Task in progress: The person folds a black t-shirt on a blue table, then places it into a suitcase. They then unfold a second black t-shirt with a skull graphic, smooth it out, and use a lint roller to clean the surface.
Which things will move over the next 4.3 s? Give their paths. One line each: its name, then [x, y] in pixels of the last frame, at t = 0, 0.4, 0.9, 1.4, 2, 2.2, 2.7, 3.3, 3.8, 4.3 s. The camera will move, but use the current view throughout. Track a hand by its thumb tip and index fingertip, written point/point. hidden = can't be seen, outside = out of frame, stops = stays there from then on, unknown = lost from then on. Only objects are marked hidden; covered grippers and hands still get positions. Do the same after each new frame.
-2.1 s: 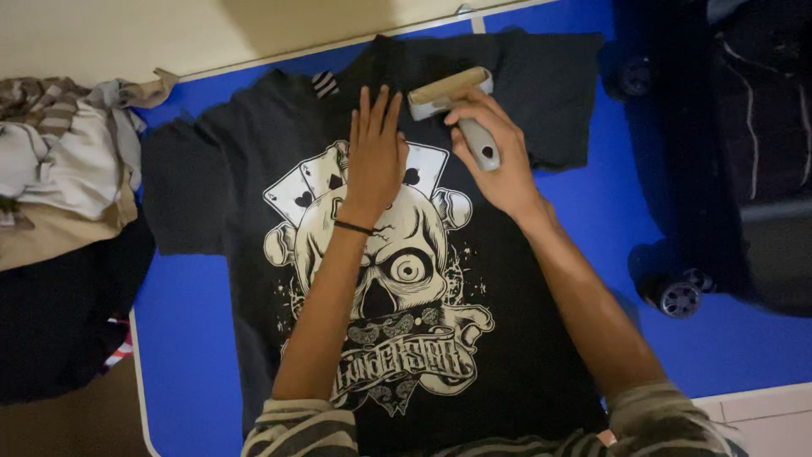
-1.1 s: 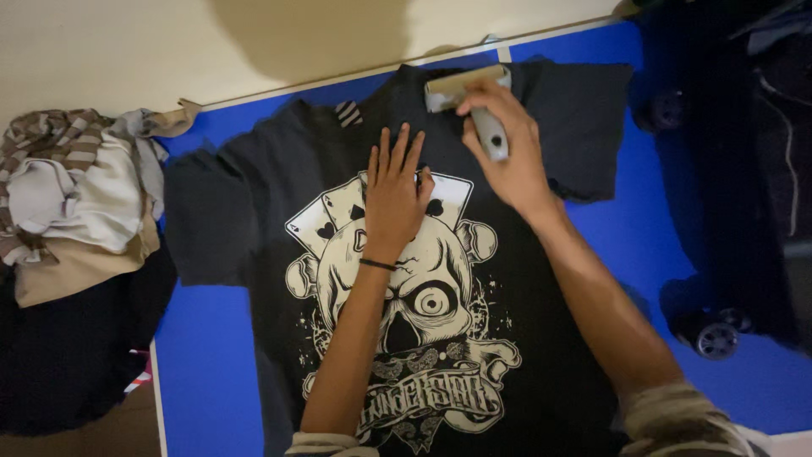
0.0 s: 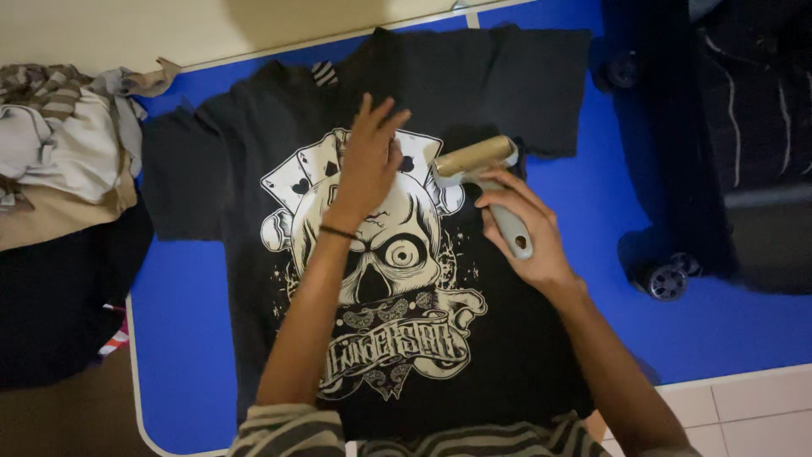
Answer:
lint roller with gray handle: [487, 182] [505, 222] [489, 225] [463, 139] [445, 53] [447, 61] [476, 189] [489, 263] [502, 274] [509, 289]
left hand: [399, 148]/[405, 115] [410, 181]/[405, 143] [410, 179]/[405, 141] [406, 176]/[403, 139] [410, 124]/[397, 86] [406, 121]/[393, 82] [400, 123]/[398, 91] [427, 168]/[429, 137] [435, 177]/[460, 151] [476, 170]/[515, 167]
right hand: [486, 232]/[483, 207] [512, 258]/[505, 232] [476, 266]/[480, 237] [453, 170]/[450, 135] [435, 81]/[436, 42] [438, 89]/[439, 50] [470, 216]/[468, 176] [486, 293]/[484, 252] [499, 300]/[494, 255] [495, 318]/[503, 276]

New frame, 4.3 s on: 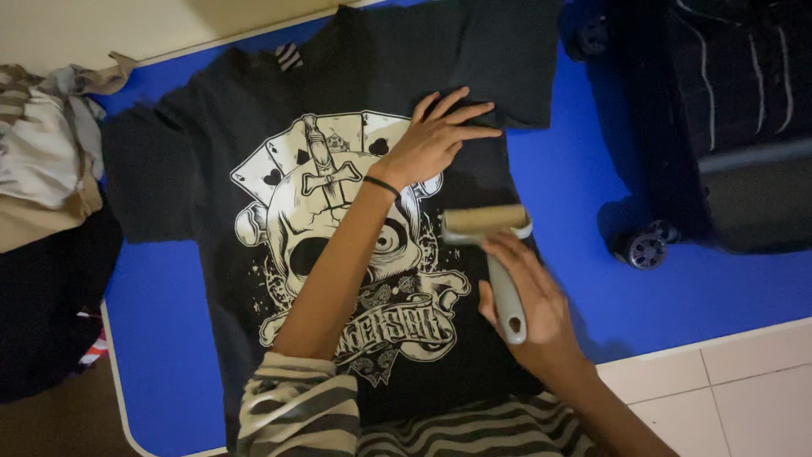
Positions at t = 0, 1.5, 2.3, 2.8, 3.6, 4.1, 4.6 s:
lint roller with gray handle: [495, 251] [505, 241] [493, 182] [514, 251] [542, 360] [552, 371] [547, 382]
left hand: [458, 141]/[495, 135] [491, 149]/[494, 138] [459, 119]/[470, 111] [451, 198]/[465, 173] [483, 394]/[477, 357] [483, 415]/[472, 395] [466, 331]/[472, 311]
right hand: [484, 281]/[489, 238] [498, 278]/[497, 232] [483, 221]/[482, 178] [508, 286]/[508, 251] [533, 362]/[528, 333] [540, 365]/[538, 340] [541, 372]/[535, 348]

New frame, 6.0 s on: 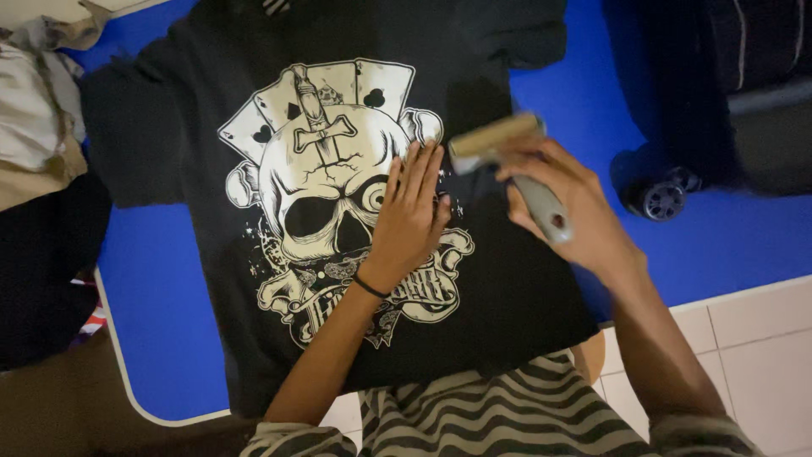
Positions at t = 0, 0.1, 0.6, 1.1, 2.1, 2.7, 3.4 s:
lint roller with gray handle: [513, 163] [530, 216] [504, 139] [546, 257] [420, 142] [419, 125] [404, 28]
left hand: [448, 197]/[435, 150] [445, 195]/[435, 149] [445, 193]/[432, 147] [457, 204]/[460, 165] [392, 153]/[381, 109] [383, 151]/[372, 107] [334, 38]/outside
right hand: [505, 213]/[504, 179] [524, 251]/[521, 214] [501, 171]/[501, 147] [539, 278]/[533, 250] [405, 202]/[418, 119] [427, 167]/[430, 121] [409, 95]/[415, 37]

